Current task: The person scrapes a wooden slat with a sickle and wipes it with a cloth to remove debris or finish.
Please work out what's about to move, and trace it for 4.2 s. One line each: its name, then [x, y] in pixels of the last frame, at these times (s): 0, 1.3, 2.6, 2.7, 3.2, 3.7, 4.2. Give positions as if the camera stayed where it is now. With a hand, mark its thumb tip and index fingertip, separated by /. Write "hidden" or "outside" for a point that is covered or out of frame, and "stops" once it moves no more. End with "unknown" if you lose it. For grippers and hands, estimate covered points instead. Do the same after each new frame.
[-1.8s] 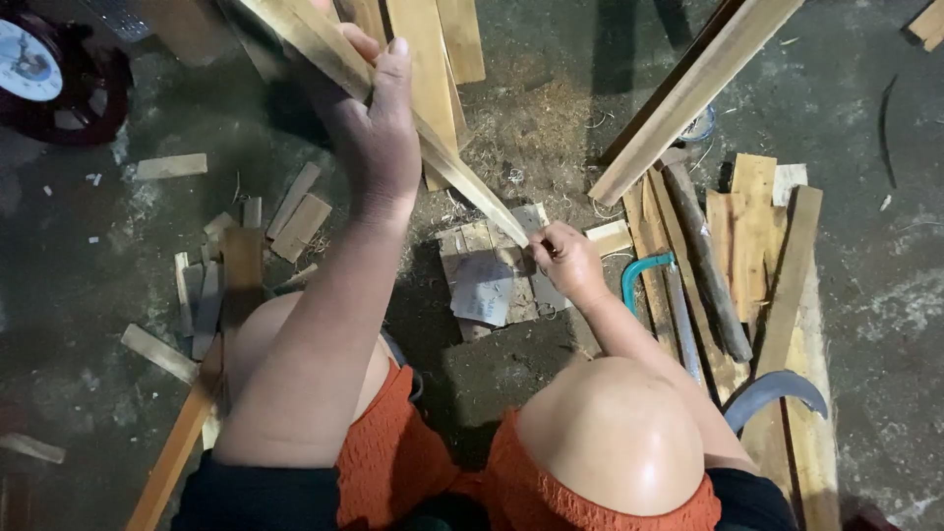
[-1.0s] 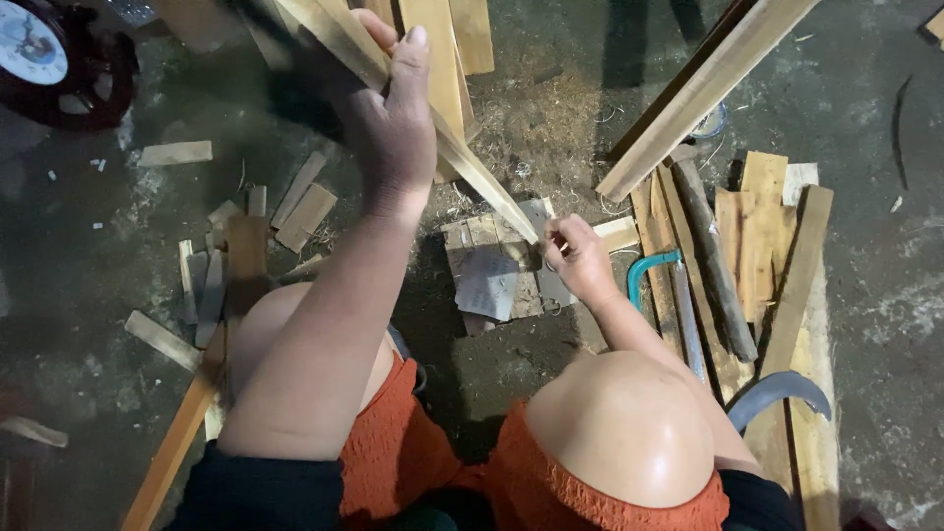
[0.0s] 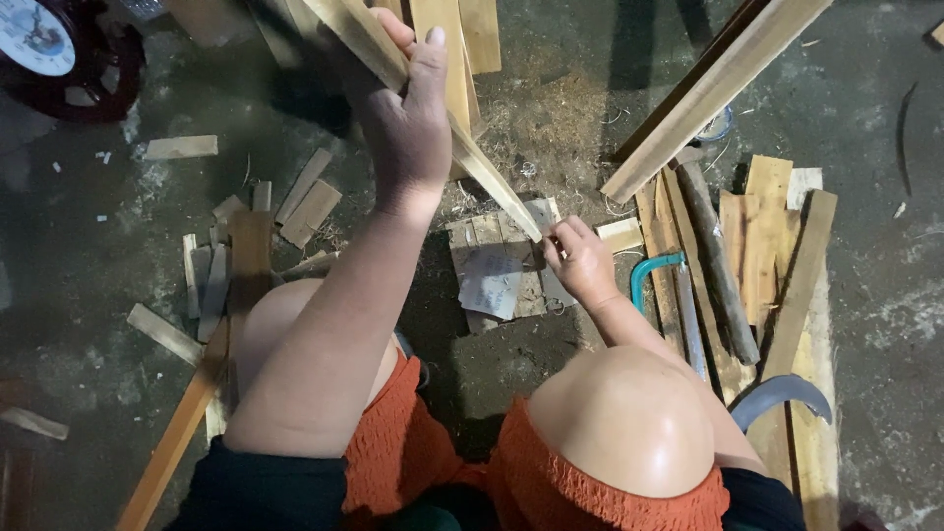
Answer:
long pale wooden slat: [395, 72] [400, 79] [427, 86] [428, 88] [428, 88] [434, 95] [388, 79]
left hand: [430, 38]/[416, 43] [435, 54]/outside [464, 62]/outside [466, 66]/outside [466, 69]/outside [468, 75]/[394, 6] [420, 54]/[371, 11]
right hand: [549, 241]/[552, 237] [533, 218]/[533, 209] [539, 214]/[542, 214] [541, 215]/[542, 214] [552, 216]/[553, 219] [543, 218]/[547, 218] [589, 249]/[592, 249]

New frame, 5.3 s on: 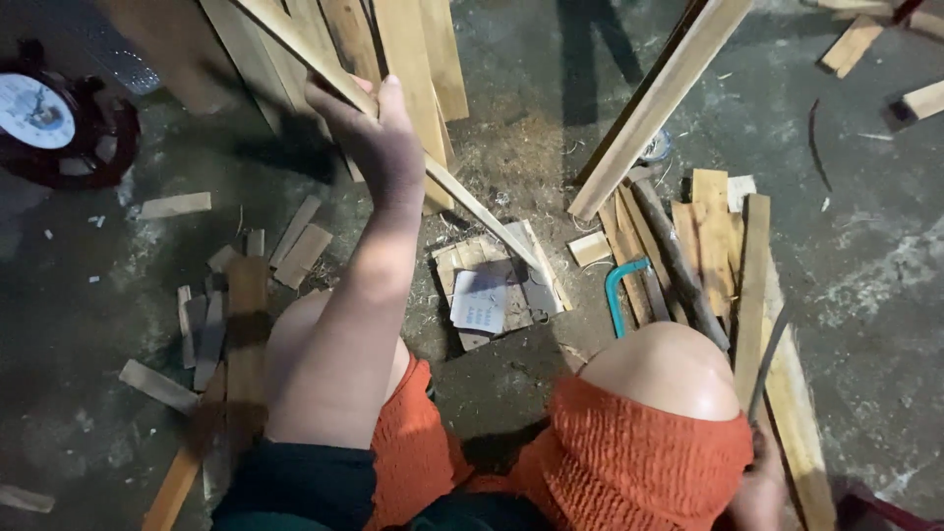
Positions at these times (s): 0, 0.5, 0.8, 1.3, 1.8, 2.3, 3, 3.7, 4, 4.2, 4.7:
long pale wooden slat: [361, 102] [364, 106] [349, 107] [330, 99] [323, 105] [333, 114] [351, 94] [356, 125] [356, 134] [350, 132] [364, 131]
sickle with wooden handle: hidden [723, 312] [492, 236] [490, 216] [492, 221] [488, 236] [522, 221] [501, 237] stops
left hand: [384, 83]/[330, 61] [384, 87]/[348, 78] [375, 97]/[341, 87] [359, 99]/[298, 64] [350, 101]/[298, 67] [365, 101]/[311, 64] [385, 94]/[331, 55] [392, 115]/[346, 95] [388, 113]/[343, 93] [384, 111]/[352, 105] [390, 106]/[340, 91]

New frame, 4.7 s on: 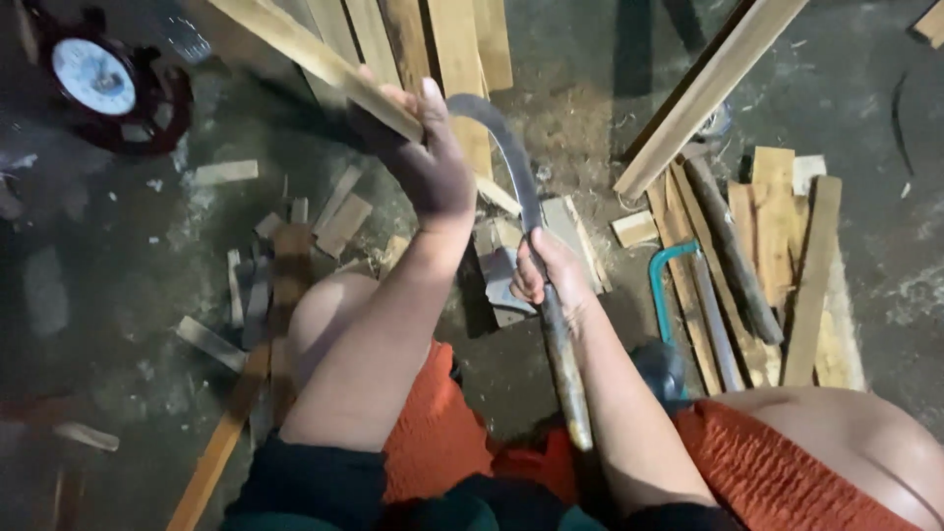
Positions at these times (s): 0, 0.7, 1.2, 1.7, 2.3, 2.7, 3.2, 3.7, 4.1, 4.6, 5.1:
sickle with wooden handle: [533, 230] [525, 223] [523, 226] [519, 231] [508, 233] [505, 234] [502, 239] [509, 232] [509, 236] [511, 237] [518, 234]
left hand: [422, 90]/[370, 72] [427, 80]/[400, 82] [418, 81]/[390, 79] [423, 81]/[387, 74] [421, 81]/[360, 60] [422, 81]/[361, 60] [428, 81]/[388, 71] [420, 80]/[360, 60] [421, 80]/[359, 59] [427, 83]/[369, 65] [435, 79]/[419, 83]
right hand: [536, 229]/[524, 256] [520, 243]/[532, 246] [522, 246]/[537, 249] [522, 257]/[534, 253] [513, 258]/[526, 259] [511, 259]/[528, 254] [513, 264]/[526, 258] [518, 262]/[531, 260] [514, 263]/[530, 261] [521, 267]/[529, 265] [527, 262]/[535, 256]

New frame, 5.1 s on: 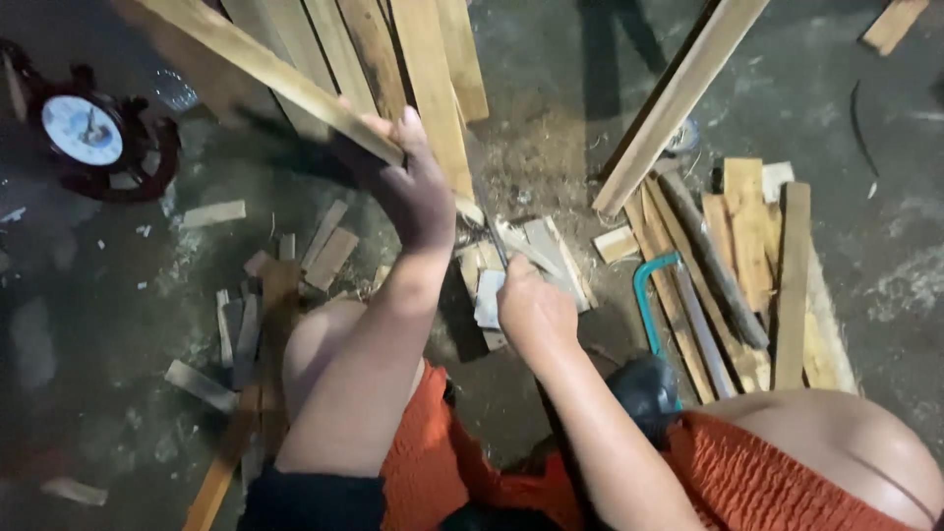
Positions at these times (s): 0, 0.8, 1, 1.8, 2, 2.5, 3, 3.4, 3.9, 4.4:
long pale wooden slat: [372, 140] [380, 135] [373, 138] [358, 140] [358, 142] [362, 136] [353, 136] [354, 143] [361, 146] [359, 149]
left hand: [407, 118]/[392, 123] [413, 120]/[366, 98] [414, 123]/[391, 121] [397, 109]/[343, 97] [395, 115]/[342, 100] [394, 111]/[327, 101] [389, 115]/[320, 113] [384, 115]/[315, 114] [388, 126]/[318, 113] [391, 131]/[324, 115]

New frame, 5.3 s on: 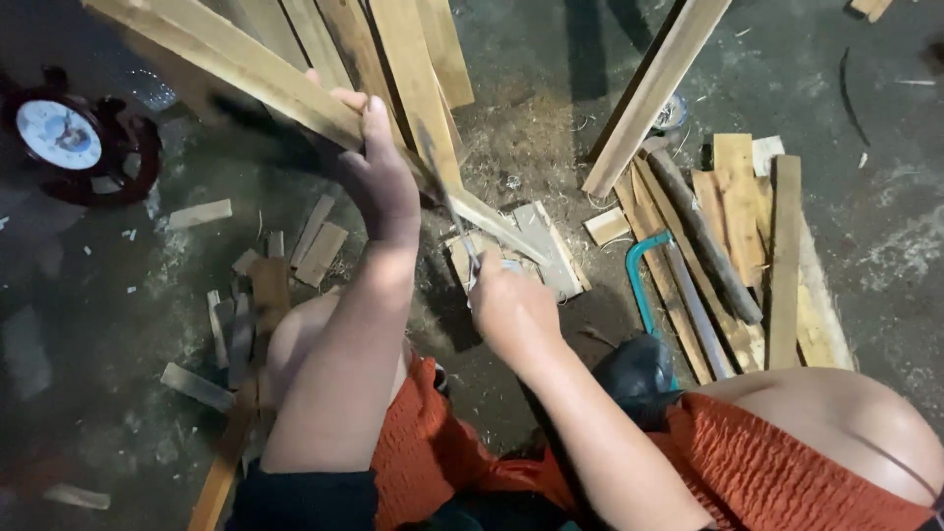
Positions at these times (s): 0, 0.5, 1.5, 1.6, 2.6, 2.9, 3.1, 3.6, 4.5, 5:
long pale wooden slat: [336, 122] [322, 118] [307, 134] [310, 117] [308, 126] [307, 126] [297, 127] [295, 123] [257, 123] [259, 130]
sickle with wooden handle: [472, 254] [475, 250] [462, 258] [469, 244] [466, 250] [468, 251] [495, 248] [482, 248] [512, 241] [490, 245]
left hand: [375, 107]/[372, 107] [366, 110]/[360, 106] [348, 114]/[317, 106] [352, 114]/[351, 114] [347, 120]/[333, 110] [346, 115]/[341, 107] [340, 118]/[311, 96] [338, 113]/[331, 101] [297, 114]/[272, 77] [299, 121]/[272, 81]
right hand: [490, 276]/[500, 270] [494, 279]/[500, 271] [481, 284]/[488, 274] [484, 276]/[492, 265] [479, 280]/[489, 270] [482, 274]/[493, 268] [501, 277]/[507, 272] [493, 277]/[499, 273] [510, 246]/[505, 260] [492, 249]/[482, 254]

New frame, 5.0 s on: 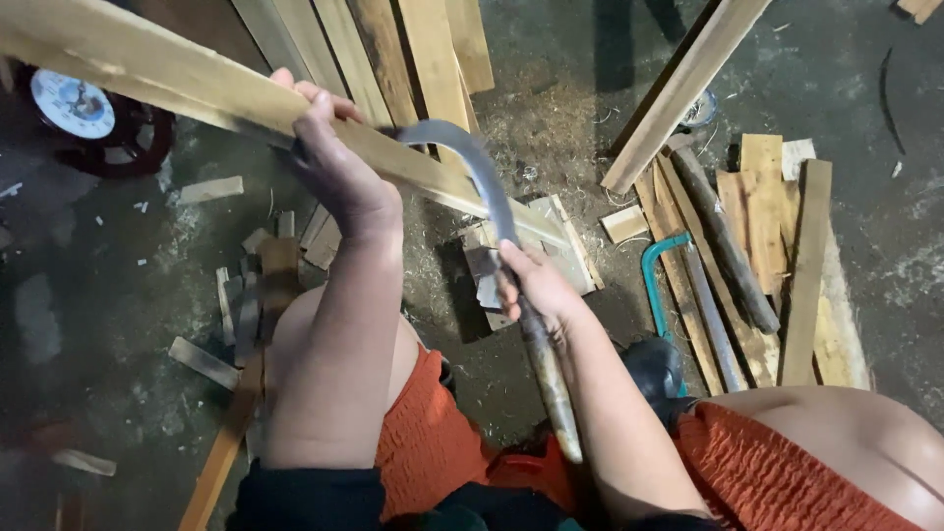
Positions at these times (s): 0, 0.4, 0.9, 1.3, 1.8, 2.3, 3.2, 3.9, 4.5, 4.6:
long pale wooden slat: [277, 115] [279, 116] [277, 114] [295, 104] [305, 111] [308, 108] [299, 98] [288, 105] [298, 98] [292, 105]
left hand: [319, 107]/[291, 64] [318, 109]/[323, 92] [315, 105]/[314, 82] [335, 103]/[323, 71] [342, 94]/[340, 82] [348, 93]/[340, 74] [335, 89]/[328, 71] [319, 86]/[298, 63] [340, 90]/[290, 62] [337, 91]/[293, 63]
right hand: [509, 243]/[498, 249] [502, 244]/[500, 264] [515, 257]/[523, 250] [500, 270]/[509, 249] [501, 266]/[509, 245] [512, 274]/[519, 259] [512, 271]/[519, 260] [516, 270]/[523, 259] [523, 268]/[531, 258] [531, 265]/[536, 259]

